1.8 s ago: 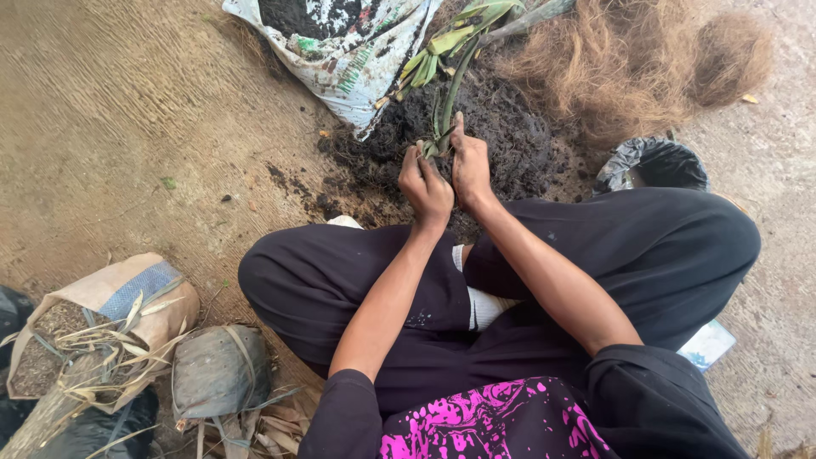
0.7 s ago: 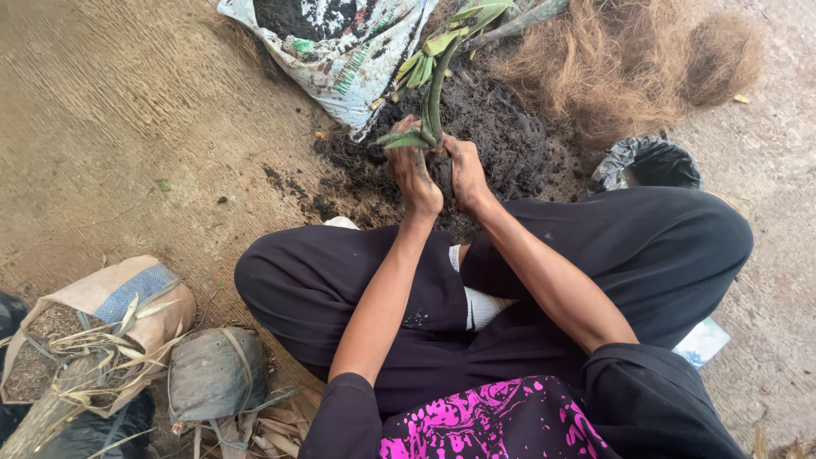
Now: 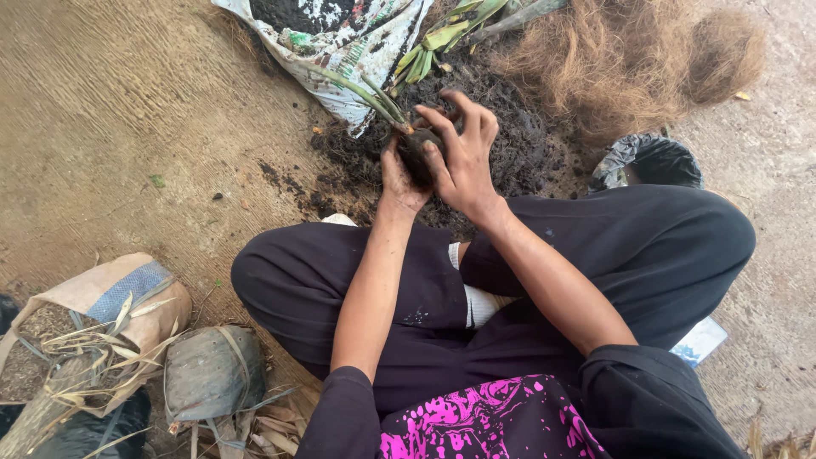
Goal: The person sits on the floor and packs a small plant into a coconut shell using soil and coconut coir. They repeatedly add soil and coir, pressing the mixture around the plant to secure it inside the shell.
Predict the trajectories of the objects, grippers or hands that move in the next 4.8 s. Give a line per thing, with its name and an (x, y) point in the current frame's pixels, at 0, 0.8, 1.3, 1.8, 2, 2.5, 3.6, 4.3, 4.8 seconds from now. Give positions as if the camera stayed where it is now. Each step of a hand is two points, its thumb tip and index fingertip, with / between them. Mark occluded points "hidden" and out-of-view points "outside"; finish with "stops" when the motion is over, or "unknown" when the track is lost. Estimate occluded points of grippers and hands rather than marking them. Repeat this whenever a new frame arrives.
small green plant with soil root ball: (418, 150) (433, 154) (435, 159) (414, 139) (421, 146) (418, 148) (436, 153) (451, 151) (437, 154)
left hand: (398, 127)/(427, 118) (395, 134)/(396, 106) (393, 137)/(399, 126) (382, 117)/(421, 107) (398, 127)/(431, 123) (375, 126)/(421, 125) (399, 136)/(403, 109) (462, 156)/(456, 120) (381, 131)/(405, 101)
right hand: (426, 143)/(424, 107) (447, 128)/(412, 135) (467, 124)/(425, 156) (408, 153)/(409, 116) (423, 150)/(415, 138) (439, 133)/(439, 97) (448, 114)/(435, 112) (450, 132)/(432, 134) (441, 118)/(424, 130)

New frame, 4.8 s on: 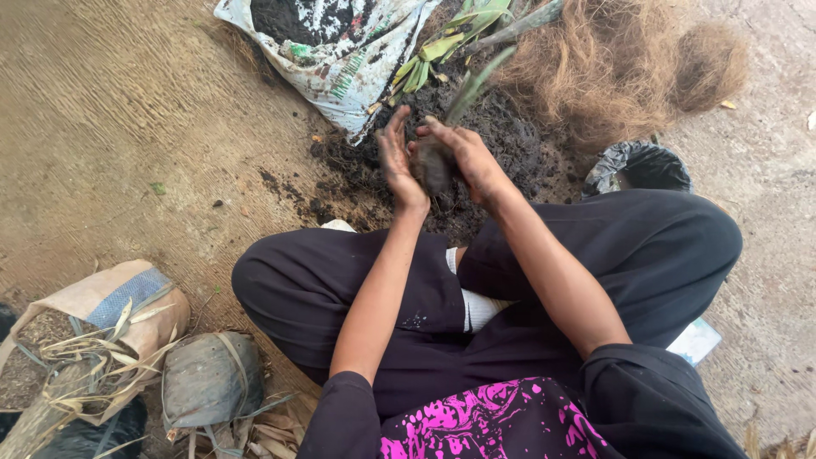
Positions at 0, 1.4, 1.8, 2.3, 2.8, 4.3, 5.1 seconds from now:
small green plant with soil root ball: (435, 161) (442, 157) (440, 160) (429, 142) (427, 157) (422, 145) (411, 141)
left hand: (379, 139)/(403, 109) (427, 147)/(425, 117) (408, 147)/(418, 120) (402, 131)/(421, 119) (408, 135)/(421, 125) (387, 135)/(424, 121) (388, 133)/(410, 117)
right hand: (438, 126)/(422, 137) (443, 118)/(428, 136) (436, 138)/(428, 137) (445, 116)/(423, 123) (426, 134)/(430, 120) (420, 138)/(437, 102) (400, 165)/(405, 126)

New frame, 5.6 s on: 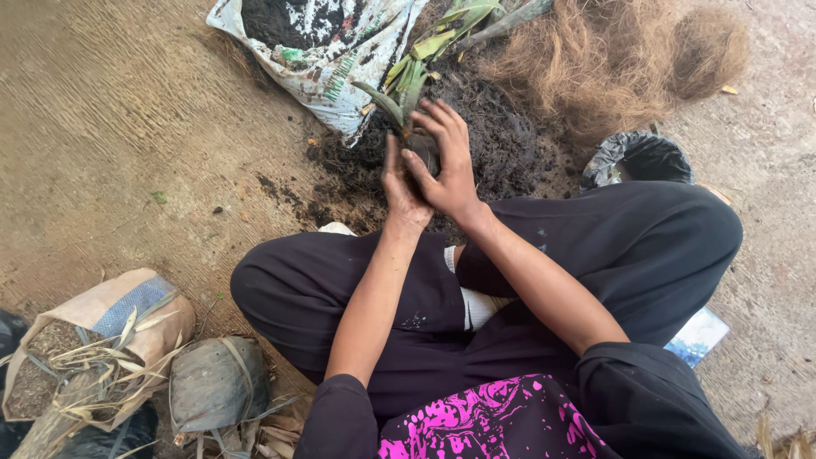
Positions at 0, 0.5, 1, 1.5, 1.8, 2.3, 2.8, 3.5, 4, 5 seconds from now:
small green plant with soil root ball: (417, 148) (422, 154) (425, 159) (423, 166) (426, 161) (426, 152) (428, 169) (427, 170) (422, 171) (411, 168)
left hand: (388, 144)/(415, 129) (398, 128)/(418, 124) (401, 145)/(412, 123) (380, 150)/(383, 134) (379, 140)/(395, 131) (403, 130)/(421, 123) (383, 158)/(385, 124) (400, 166)/(407, 125) (387, 147)/(398, 125) (367, 169)/(375, 124)
right hand: (409, 153)/(417, 117) (412, 148)/(424, 114) (434, 122)/(413, 136) (413, 151)/(412, 149) (418, 136)/(414, 138) (419, 118)/(441, 99) (420, 146)/(414, 149) (422, 138)/(415, 143) (422, 137)/(412, 147) (419, 141)/(402, 145)

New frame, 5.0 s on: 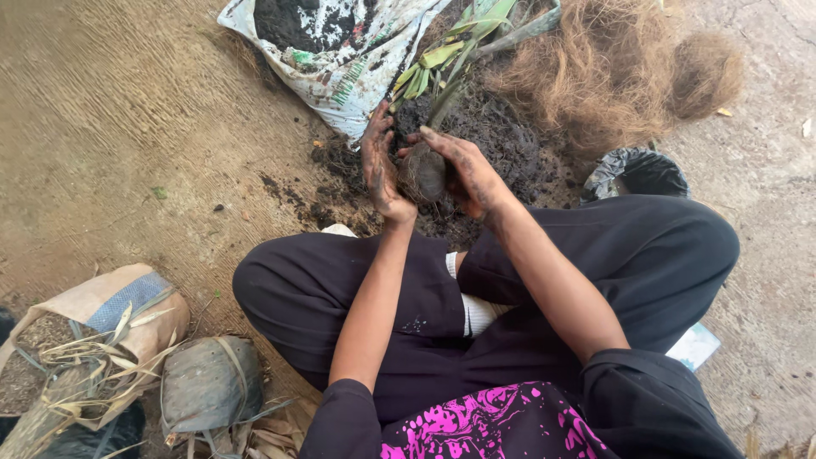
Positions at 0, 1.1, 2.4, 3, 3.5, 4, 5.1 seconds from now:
small green plant with soil root ball: (422, 167) (442, 164) (442, 169) (421, 151) (432, 160) (436, 149) (428, 150)
left hand: (380, 166)/(389, 123) (424, 157)/(434, 124) (425, 161)/(427, 118) (391, 134)/(414, 125) (419, 147)/(440, 135) (408, 130)/(426, 118) (400, 130)/(418, 126)
right hand: (432, 141)/(413, 144) (441, 138)/(427, 131) (440, 142)/(432, 145) (442, 135)/(456, 106) (416, 165)/(409, 158) (448, 128)/(442, 105) (433, 138)/(448, 111)

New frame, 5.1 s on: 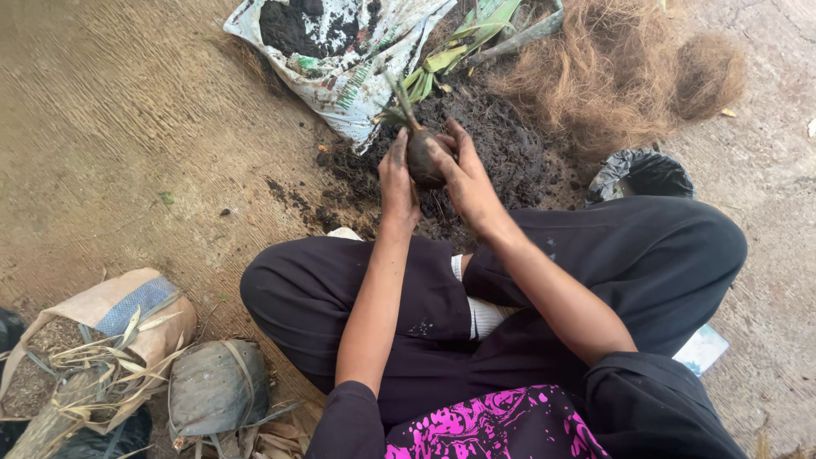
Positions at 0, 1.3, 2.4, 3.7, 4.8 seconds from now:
small green plant with soil root ball: (427, 153) (430, 153) (434, 160) (391, 163) (395, 164)
left hand: (400, 133)/(417, 130) (412, 146)/(445, 131) (398, 136)/(436, 124) (375, 142)/(381, 138) (380, 143)/(385, 139)
right hand: (432, 141)/(447, 115) (425, 157)/(423, 122) (429, 153)/(439, 107) (434, 177)/(436, 143) (481, 125)/(489, 112)

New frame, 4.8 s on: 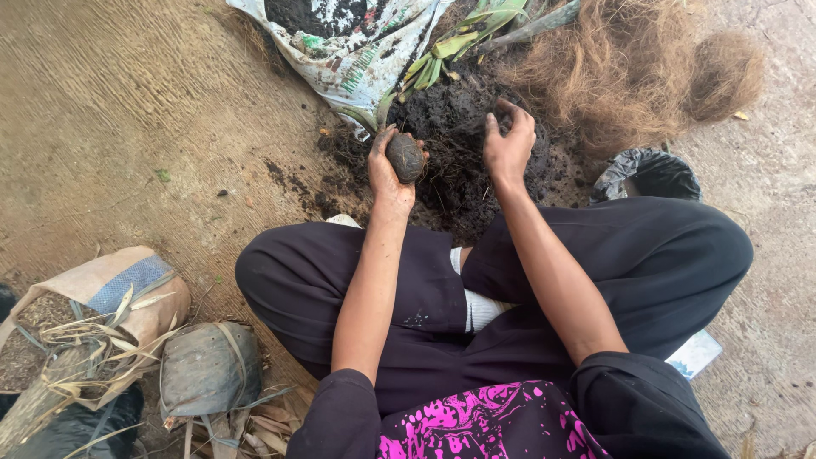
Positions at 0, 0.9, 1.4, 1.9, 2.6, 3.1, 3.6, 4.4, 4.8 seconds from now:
small green plant with soil root ball: (403, 153) (407, 153) (406, 155) (407, 157) (411, 158) (412, 158) (415, 159) stops
small clump of dark wet soil: hidden hidden hidden (498, 117) (494, 119) (489, 123) (494, 133) (496, 133) (491, 124)
left hand: (388, 131)/(393, 128) (392, 132)/(399, 130) (391, 131)/(397, 130) (394, 134)/(400, 132) (397, 136)/(402, 133) (400, 136)/(404, 134) (402, 136)/(407, 134) stops
right hand: (492, 116)/(501, 103) (449, 130)/(463, 91) (476, 72)/(454, 69) (481, 101)/(504, 100) (481, 117)/(497, 113) (494, 107)/(501, 90) (492, 106)/(483, 101) (517, 98)/(489, 125) (494, 109)/(480, 106)

